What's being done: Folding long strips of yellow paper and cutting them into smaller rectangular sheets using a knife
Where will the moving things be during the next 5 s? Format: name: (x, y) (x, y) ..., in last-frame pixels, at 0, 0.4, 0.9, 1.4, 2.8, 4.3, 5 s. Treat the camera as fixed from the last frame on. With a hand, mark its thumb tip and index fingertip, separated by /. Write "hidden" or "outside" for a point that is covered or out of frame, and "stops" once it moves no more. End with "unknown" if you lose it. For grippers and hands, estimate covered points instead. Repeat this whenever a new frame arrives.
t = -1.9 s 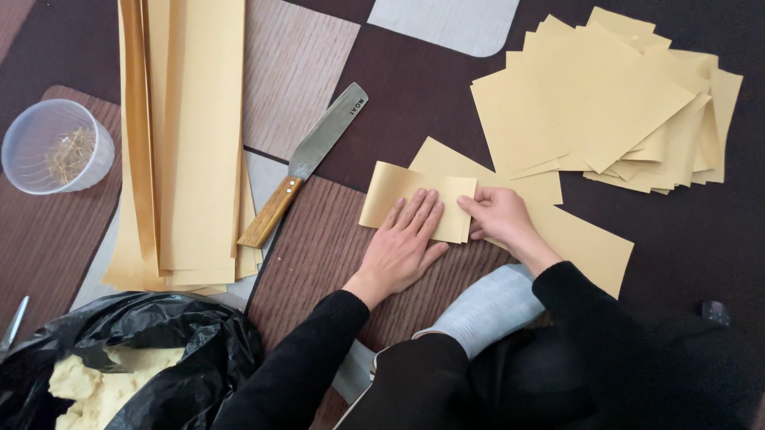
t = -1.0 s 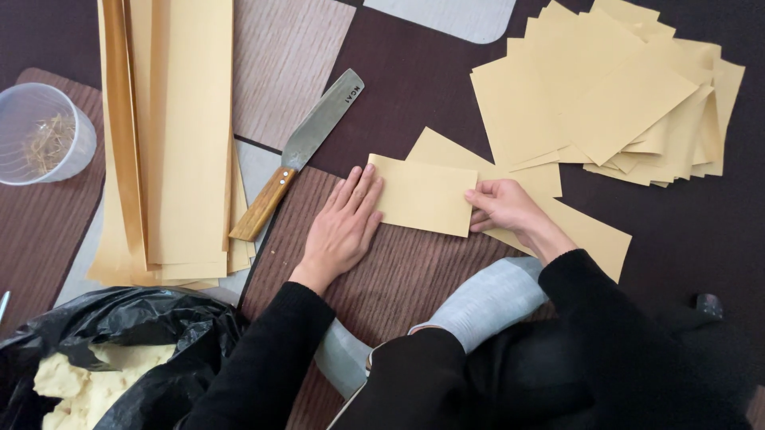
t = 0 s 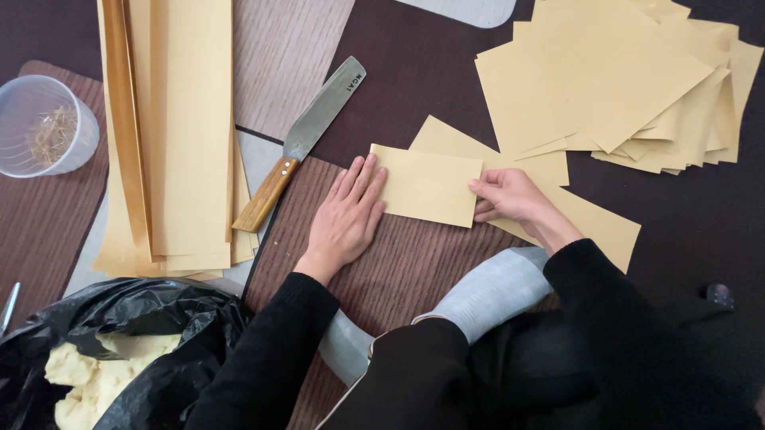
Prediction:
left hand: (384, 202)/(386, 166) (386, 202)/(386, 167) (387, 204)/(387, 168) (386, 206)/(386, 171) (381, 224)/(378, 185) (369, 234)/(375, 215) (366, 242)/(371, 219)
right hand: (474, 182)/(476, 193) (475, 183)/(476, 192) (472, 190)/(479, 204) (398, 180)/(399, 165) (387, 180)/(374, 151) (391, 178)/(374, 149) (389, 180)/(390, 142)

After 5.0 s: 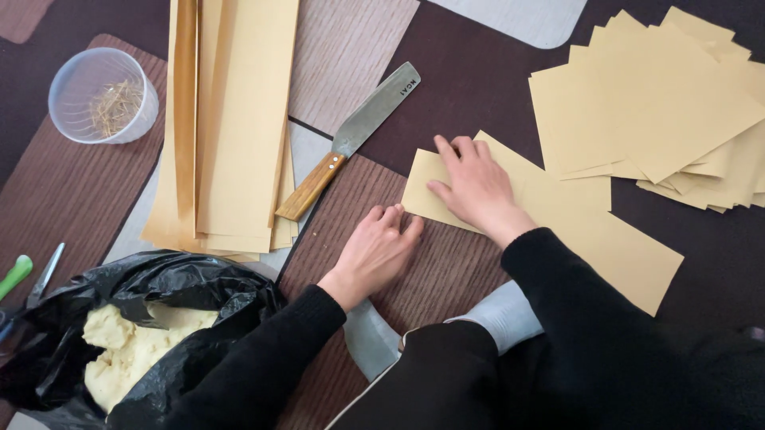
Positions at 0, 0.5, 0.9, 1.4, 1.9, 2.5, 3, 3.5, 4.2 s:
knife with wooden handle: (347, 140) (347, 140) (347, 140) (347, 140) (347, 140) (350, 138) (412, 184) (410, 184) (484, 189)
folded yellow paper strip: (463, 193) (460, 195) (463, 214) (499, 213) (533, 213) (569, 203) (581, 197) (580, 198) (547, 222)
left hand: (406, 239)/(412, 217) (405, 235)/(407, 213) (402, 231)/(405, 195) (444, 168)/(445, 167) (416, 169)/(401, 135) (344, 166)/(322, 136) (390, 213)/(370, 183) (389, 213)/(370, 182) (453, 213)/(440, 184)
right hand: (436, 180)/(440, 142) (443, 192)/(450, 156) (448, 192)/(459, 181) (504, 202)/(501, 183) (535, 224)/(534, 219) (577, 211)/(568, 210) (592, 203)/(581, 204) (590, 205)/(580, 205) (549, 228)/(549, 222)

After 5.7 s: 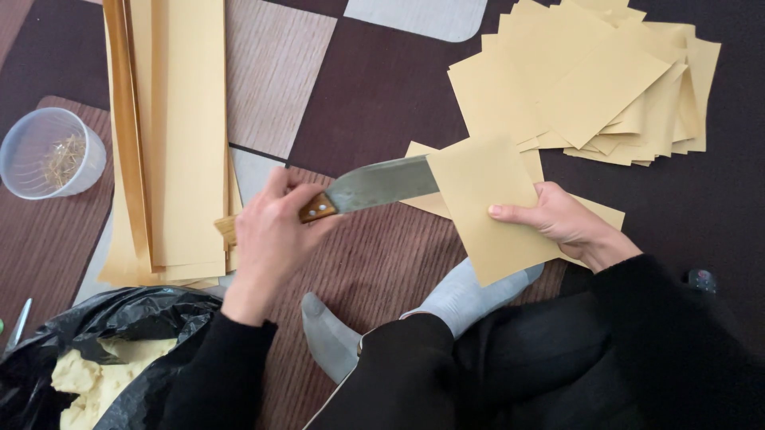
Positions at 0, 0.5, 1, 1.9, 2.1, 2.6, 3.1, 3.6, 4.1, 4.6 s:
knife with wooden handle: (355, 191) (406, 192) (348, 192) (359, 195) (403, 191) (349, 194) (411, 192) (356, 197) (402, 191) (399, 200)
folded yellow paper strip: (493, 209) (484, 214) (495, 205) (493, 207) (482, 210) (486, 211) (481, 216) (485, 212) (482, 220) (485, 223)
left hand: (337, 221)/(319, 194) (392, 219)/(375, 192) (330, 225)/(311, 197) (341, 225)/(324, 199) (385, 221)/(369, 193) (332, 227)/(314, 195) (397, 217)/(383, 191) (340, 228)/(322, 200) (383, 221)/(370, 192) (380, 228)/(367, 200)
right hand: (493, 213)/(497, 210) (484, 223)/(488, 219) (495, 212)/(500, 208) (493, 214)/(497, 210) (482, 220)/(485, 216) (488, 219)/(491, 215) (481, 227)/(485, 222) (486, 224)/(491, 217) (483, 232)/(489, 228) (484, 232)/(488, 224)

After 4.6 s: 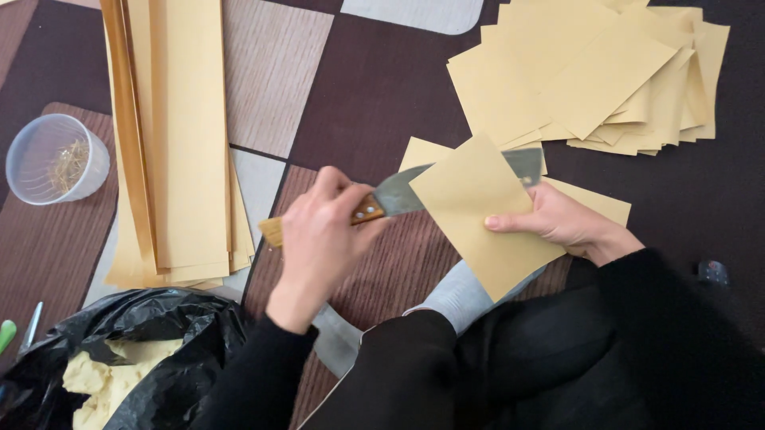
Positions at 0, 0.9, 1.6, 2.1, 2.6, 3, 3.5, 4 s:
knife with wooden handle: (399, 195) (401, 189) (380, 187) (347, 168) (306, 171) stops
folded yellow paper strip: (488, 216) (487, 222) (487, 226) (485, 230) (483, 199) (498, 162) (559, 120) (624, 65)
long yellow paper strip: (576, 201) (576, 201) (576, 201) (576, 201) (576, 201) (576, 201) (576, 201) (555, 194)
left hand: (381, 223)/(368, 196) (387, 222)/(372, 193) (365, 220)/(349, 189) (338, 207)/(315, 182) (309, 199)/(289, 187) (428, 167)/(404, 133) (504, 141)/(493, 91) (479, 164)/(473, 137)
right hand: (486, 225)/(492, 217) (488, 235)/(492, 224) (488, 239)/(497, 236) (489, 244)/(499, 239) (488, 215)/(486, 212) (511, 166)/(505, 176) (568, 160)/(558, 160) (550, 189)/(572, 157)

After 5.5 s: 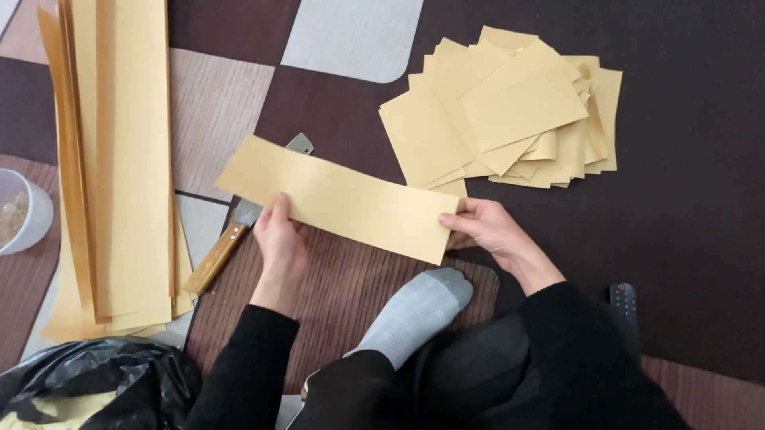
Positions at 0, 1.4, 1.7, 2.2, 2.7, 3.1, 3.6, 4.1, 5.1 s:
long yellow paper strip: (338, 201) (385, 218) (384, 219) (384, 221) (385, 221) (385, 221) (379, 221) (378, 224) (372, 224)
left hand: (278, 195)/(282, 193) (361, 234)/(353, 198) (358, 234)/(351, 199) (357, 233)/(353, 200) (357, 233)/(353, 200) (359, 236)/(355, 202) (362, 235)/(355, 203) (360, 240)/(354, 204) (352, 279)/(349, 244)
right hand: (441, 219)/(445, 218) (437, 208)/(439, 215) (437, 208)/(439, 217) (437, 209)/(439, 216) (438, 211)/(439, 218) (441, 214)/(454, 222) (371, 226)/(355, 204) (365, 222)/(357, 200) (363, 240)/(345, 218)

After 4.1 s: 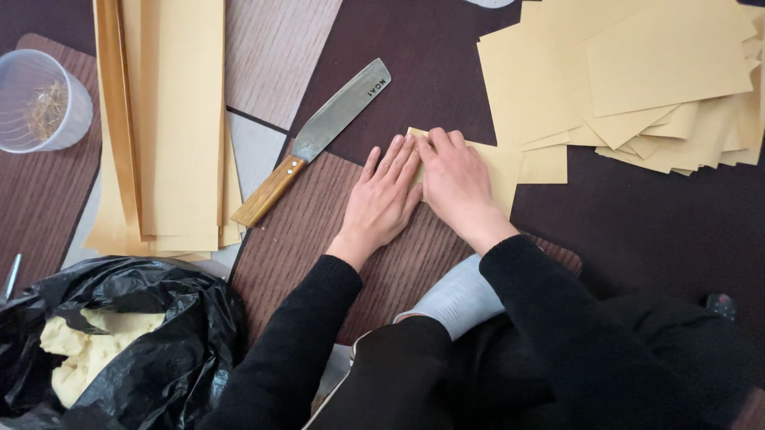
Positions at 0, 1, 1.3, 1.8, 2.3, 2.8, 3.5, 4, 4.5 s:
long yellow paper strip: (461, 176) (459, 173) (458, 172) (462, 172) (461, 171) (457, 173) (452, 197) (433, 206) (462, 186)
left hand: (421, 187)/(420, 145) (406, 227)/(408, 189) (406, 230)/(408, 191) (411, 229)/(410, 191) (409, 193)/(406, 178) (410, 224)/(404, 199) (387, 182)/(387, 171) (370, 171)/(373, 172) (301, 162)/(294, 166)
right hand: (428, 168)/(422, 141) (422, 186)/(405, 159) (422, 175)/(407, 145) (426, 157)/(415, 129) (425, 163)/(416, 127) (435, 164)/(441, 121) (440, 185)/(443, 175) (444, 226)/(453, 222) (474, 202)/(476, 198)

